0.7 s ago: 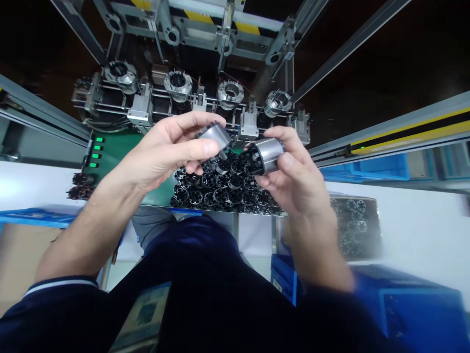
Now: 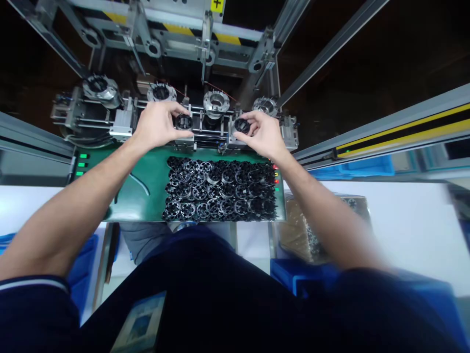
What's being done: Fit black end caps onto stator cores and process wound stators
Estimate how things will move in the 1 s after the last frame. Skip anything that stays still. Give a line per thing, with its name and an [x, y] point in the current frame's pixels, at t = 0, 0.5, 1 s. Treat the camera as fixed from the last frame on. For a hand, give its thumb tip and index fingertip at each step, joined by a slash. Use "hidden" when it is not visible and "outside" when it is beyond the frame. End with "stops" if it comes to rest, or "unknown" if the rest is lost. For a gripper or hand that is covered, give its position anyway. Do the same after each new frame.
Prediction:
stator core with black end caps: [183, 124] [165, 186] [129, 210]
stator core with black end caps: [242, 126] [281, 91] [270, 101]
left hand: [192, 130]/[185, 113] [172, 193]/[163, 174] [139, 214]/[127, 200]
right hand: [231, 132]/[240, 117] [269, 93]/[282, 71] [267, 112]/[265, 94]

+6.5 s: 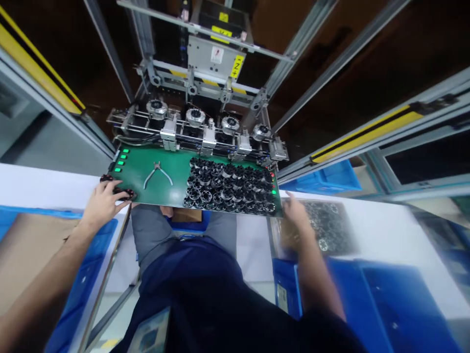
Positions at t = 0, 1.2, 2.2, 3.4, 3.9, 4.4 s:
blue-handled cutting pliers: [158, 173] [205, 207] [219, 210] [184, 238] [184, 236] [193, 231]
copper-wound stator: [126, 195] [146, 236] [166, 226] [157, 221] [161, 223] hidden
left hand: [135, 197]/[127, 198] [164, 246]/[147, 244] [158, 232]/[172, 231] [161, 228]/[164, 221] [167, 225]/[167, 225] unknown
right hand: [281, 195]/[285, 192] [194, 230]/[196, 218] [194, 232]/[200, 232] [176, 245]/[172, 242] [177, 246]/[176, 245] [187, 240]/[188, 239]

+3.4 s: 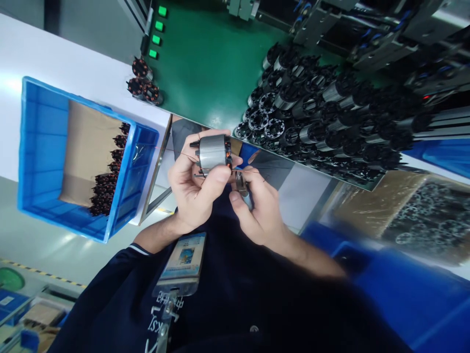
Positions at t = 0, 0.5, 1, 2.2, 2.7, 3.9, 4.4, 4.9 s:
blue-handled cutting pliers: [241, 184] [233, 176] [236, 169] [234, 183] hidden [257, 214] [247, 185] [232, 168]
copper-wound stator: [152, 93] [152, 93] [152, 93] [146, 86] [241, 171] [226, 147] [229, 158] [173, 157]
right hand: [230, 191]/[224, 185] [225, 186]/[223, 184] [231, 176]/[231, 175] [228, 183]/[225, 182] [260, 181]/[256, 164] [241, 210]/[236, 202] [235, 191]/[232, 191] [229, 173]/[223, 172]

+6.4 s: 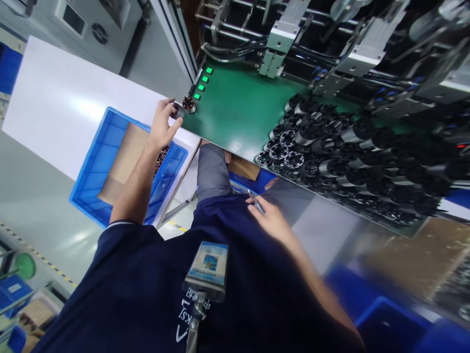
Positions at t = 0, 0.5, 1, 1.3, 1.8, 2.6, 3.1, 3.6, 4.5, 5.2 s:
blue-handled cutting pliers: [256, 203] [343, 217] [304, 184] [331, 203] [260, 216] [254, 192] [250, 200] [246, 203] [350, 212] [327, 195]
copper-wound stator: [176, 111] [261, 182] [256, 170] [260, 181] [250, 170] [217, 168] [139, 153] hidden hidden hidden
copper-wound stator: [189, 104] [189, 104] [189, 104] [189, 104] [189, 104] [189, 104] [189, 104] [189, 104] [256, 187] [249, 176]
left hand: [185, 116]/[182, 115] [278, 206]/[263, 185] [262, 185]/[253, 176] [259, 198]/[244, 198] [256, 179]/[257, 169] [219, 166]/[213, 174] [150, 148]/[142, 155] [174, 121]/[167, 117] [276, 218]/[257, 190] [258, 206]/[248, 186]
right hand: [250, 203]/[246, 202] [277, 200]/[273, 184] [270, 202]/[272, 202] [280, 212]/[282, 214] [250, 215]/[245, 210] [251, 197]/[243, 195] [244, 202]/[241, 202] [238, 205]/[236, 205] [276, 200]/[269, 180] [275, 215]/[283, 214]

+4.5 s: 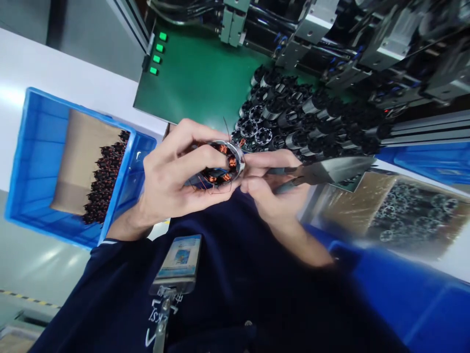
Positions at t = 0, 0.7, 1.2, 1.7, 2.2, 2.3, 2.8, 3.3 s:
blue-handled cutting pliers: [312, 175] [291, 162] [307, 177] [237, 192] [240, 190] [236, 185] [235, 187] [195, 160]
copper-wound stator: [222, 165] [217, 155] [211, 166] [212, 165] [222, 169] [219, 166] [79, 130] [113, 144]
left hand: [247, 194]/[225, 168] [230, 186]/[218, 166] [210, 177]/[203, 176] [226, 183]/[208, 171] [234, 184]/[219, 174] [233, 176]/[216, 173] [91, 124]/[88, 129] [115, 140]/[120, 146]
right hand: [244, 175]/[236, 156] [246, 192]/[254, 189] [247, 197]/[247, 194] [229, 203]/[220, 196] [227, 197]/[223, 200] [226, 192]/[220, 192] [231, 190]/[226, 186] [192, 171]/[187, 145]

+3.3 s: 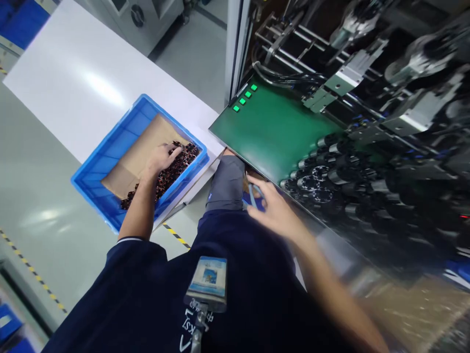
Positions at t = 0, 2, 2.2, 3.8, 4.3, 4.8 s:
blue-handled cutting pliers: [252, 193] [242, 130] stops
left hand: [180, 147]/[177, 151] [386, 335]/[368, 315] outside outside outside outside
right hand: [247, 203]/[246, 176] outside outside unknown

